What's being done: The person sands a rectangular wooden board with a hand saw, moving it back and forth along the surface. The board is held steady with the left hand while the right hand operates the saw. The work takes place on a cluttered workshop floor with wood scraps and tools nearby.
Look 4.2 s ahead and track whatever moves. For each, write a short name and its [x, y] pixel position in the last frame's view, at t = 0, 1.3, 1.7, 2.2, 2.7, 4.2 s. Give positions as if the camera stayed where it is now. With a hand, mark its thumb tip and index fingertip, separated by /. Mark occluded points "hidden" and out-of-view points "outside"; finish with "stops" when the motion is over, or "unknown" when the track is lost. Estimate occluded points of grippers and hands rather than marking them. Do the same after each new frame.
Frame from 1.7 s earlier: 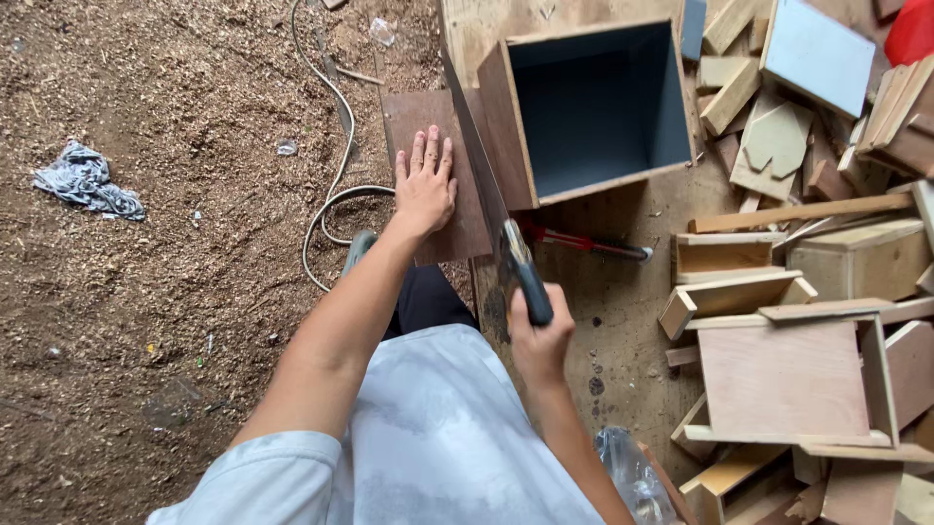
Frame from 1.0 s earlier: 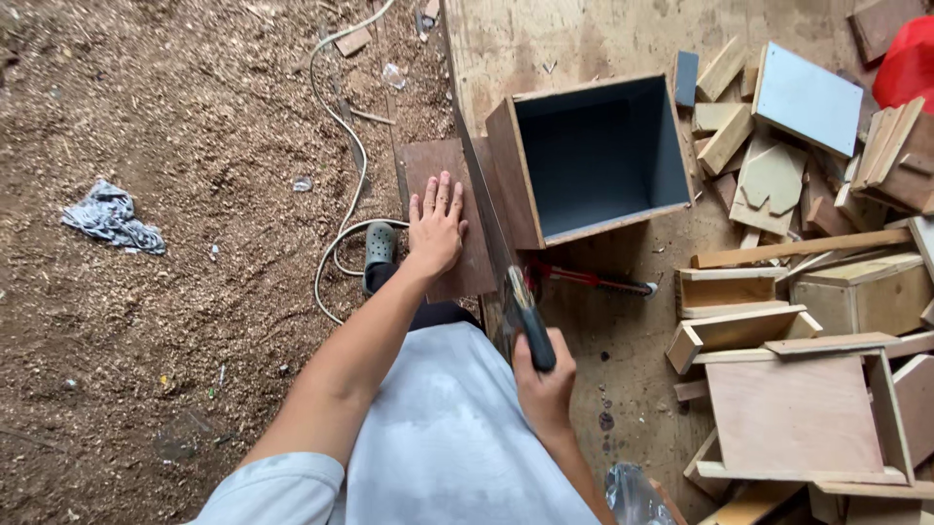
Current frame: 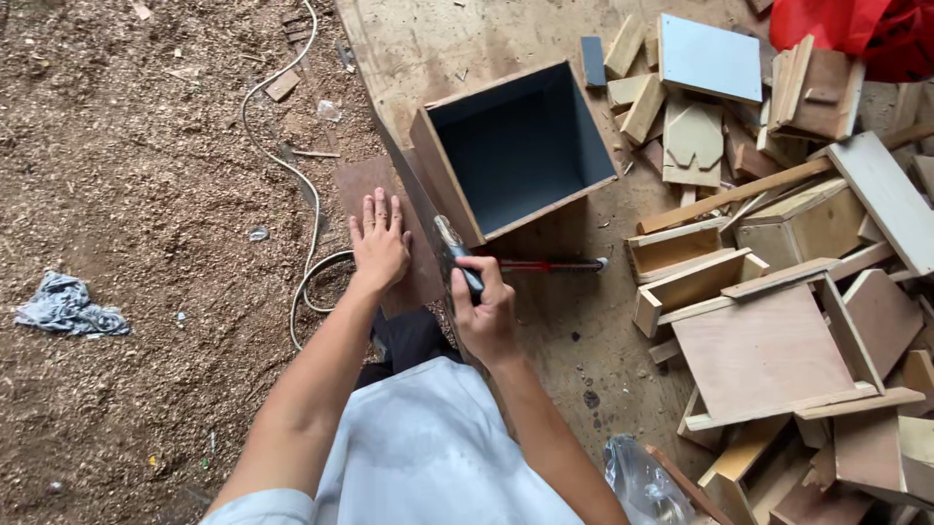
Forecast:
hand saw with dark handle: [433, 219] [447, 220] [451, 252] [439, 228] [411, 186] [406, 179]
right hand: [454, 273]/[459, 265] [473, 273]/[478, 253] [487, 336]/[492, 308] [470, 298]/[474, 272] [447, 259]/[453, 238] [436, 253]/[439, 227]

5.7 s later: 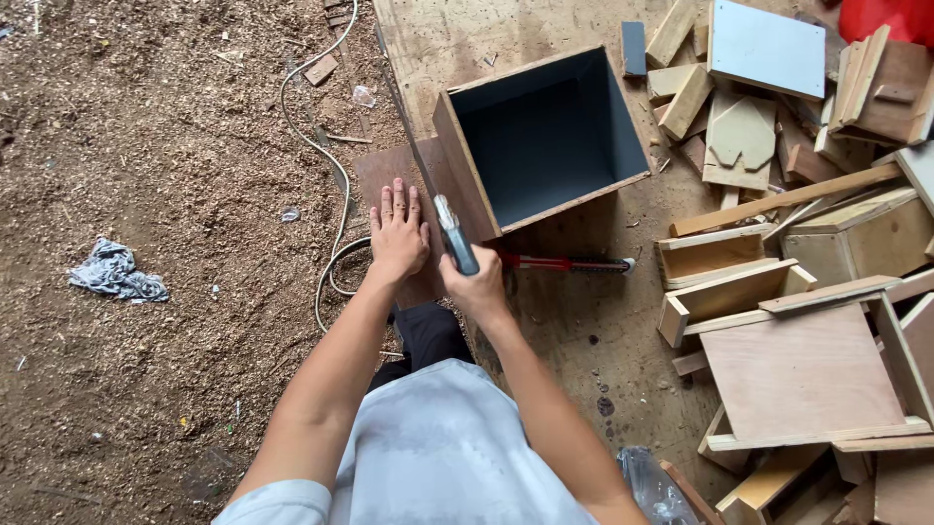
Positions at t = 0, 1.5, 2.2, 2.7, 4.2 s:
hand saw with dark handle: [430, 178] [427, 176] [436, 183] [466, 255] [467, 264]
right hand: [445, 257]/[453, 272] [447, 255]/[456, 270] [452, 259]/[461, 274] [488, 329]/[492, 349] [486, 343]/[493, 359]

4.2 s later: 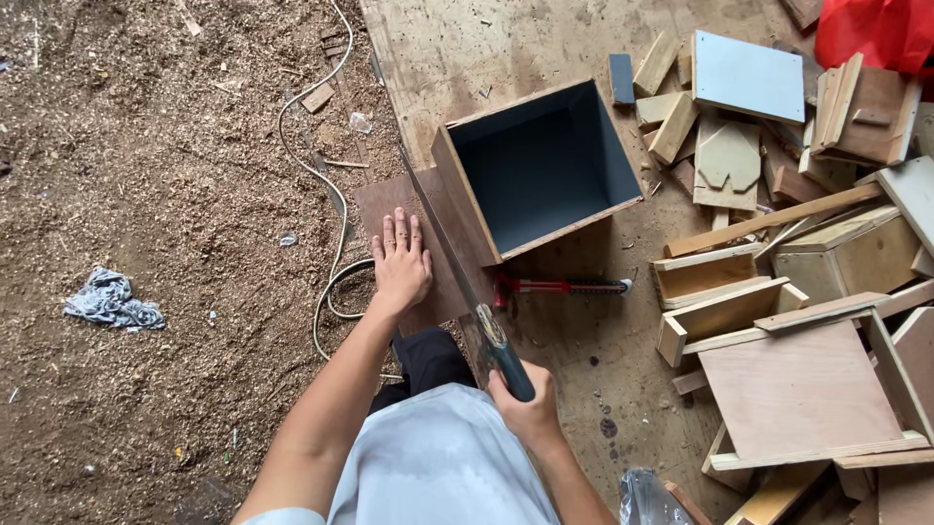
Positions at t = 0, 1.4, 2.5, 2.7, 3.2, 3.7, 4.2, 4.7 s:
hand saw with dark handle: [470, 292] [472, 313] [433, 228] [443, 259] [435, 240] [469, 311] [447, 260] [435, 228]
left hand: [426, 251]/[412, 215] [438, 269]/[413, 219] stops
right hand: [491, 370]/[499, 386] [488, 394]/[492, 407] [450, 301]/[459, 315] [460, 335]/[470, 349] [451, 315]/[460, 328] [486, 395]/[492, 409] [461, 333]/[470, 345] [452, 302]/[460, 317]

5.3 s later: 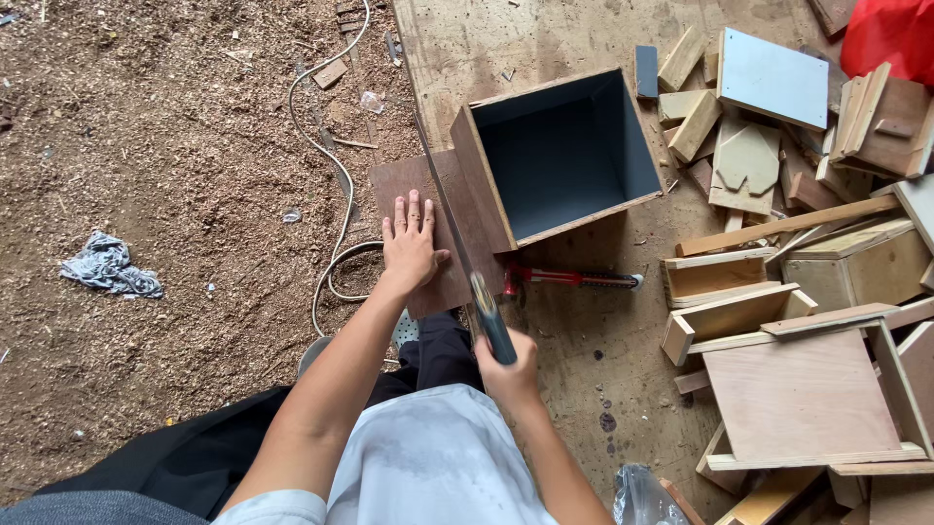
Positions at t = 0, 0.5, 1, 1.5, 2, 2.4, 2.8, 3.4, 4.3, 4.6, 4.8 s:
hand saw with dark handle: [467, 260] [473, 280] [449, 196] [466, 252] [472, 276] [447, 200] [475, 285] [456, 225] [474, 288] [458, 227] [448, 199]
right hand: [480, 337]/[486, 352] [484, 359]/[493, 376] [465, 273]/[472, 288] [479, 333]/[482, 345] [482, 360]/[488, 377] [459, 274]/[466, 287] [487, 365]/[492, 381] [466, 304]/[473, 317] [486, 366]/[492, 381] [468, 299]/[474, 313] [462, 273]/[467, 285]

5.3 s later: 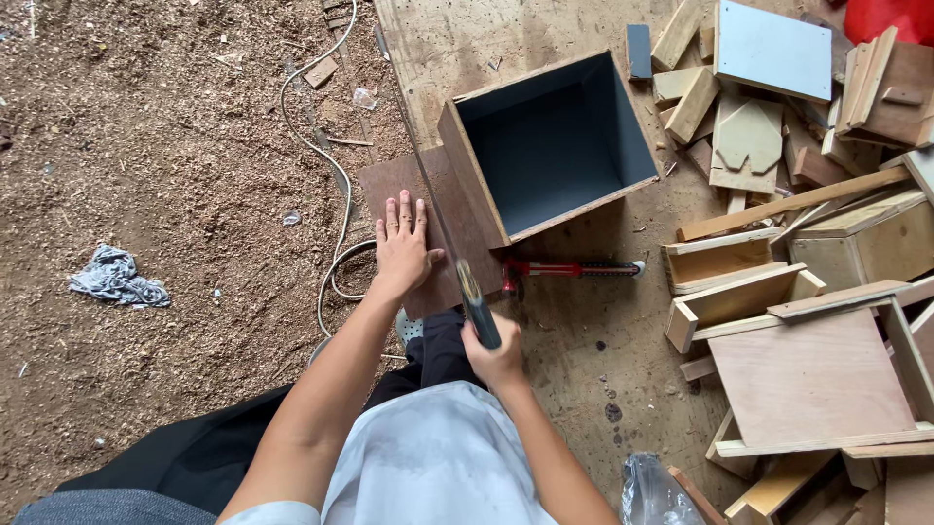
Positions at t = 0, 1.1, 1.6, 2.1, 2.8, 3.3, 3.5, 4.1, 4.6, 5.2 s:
hand saw with dark handle: [452, 245] [447, 220] [446, 218] [470, 293] [461, 265] [434, 192] [450, 241] [432, 187] [461, 268] [462, 264]
right hand: [468, 323]/[473, 335] [462, 298]/[465, 307] [461, 292]/[468, 305] [484, 373]/[489, 385] [476, 342]/[480, 356] [453, 266]/[460, 278] [464, 318]/[473, 329] [451, 262]/[457, 275] [479, 344]/[486, 357] [478, 345]/[484, 358]

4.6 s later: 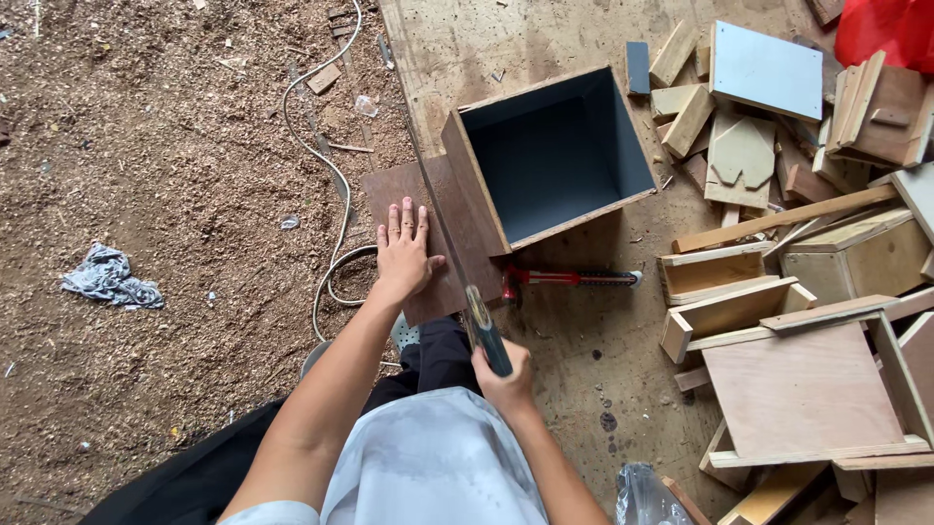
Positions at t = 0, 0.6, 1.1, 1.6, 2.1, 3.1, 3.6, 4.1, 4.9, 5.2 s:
hand saw with dark handle: [463, 273] [464, 268] [442, 201] [470, 297] [443, 212] [427, 176] [430, 182] [431, 167] [427, 158] [454, 186]
left hand: [445, 258]/[422, 206] [445, 255]/[422, 202] [445, 258]/[423, 205] [441, 259]/[420, 206] [440, 262]/[422, 206] [441, 266]/[425, 208] [408, 224]/[400, 235] [408, 219]/[404, 231] [411, 210]/[395, 223] [411, 212]/[390, 225]
right hand: [479, 348]/[486, 361] [478, 349]/[484, 362] [459, 283]/[464, 296] [487, 377]/[496, 394] [465, 288]/[474, 301] [440, 247]/[451, 254] [440, 259]/[453, 255] [454, 232]/[466, 217] [447, 219]/[458, 205] [482, 238]/[494, 220]

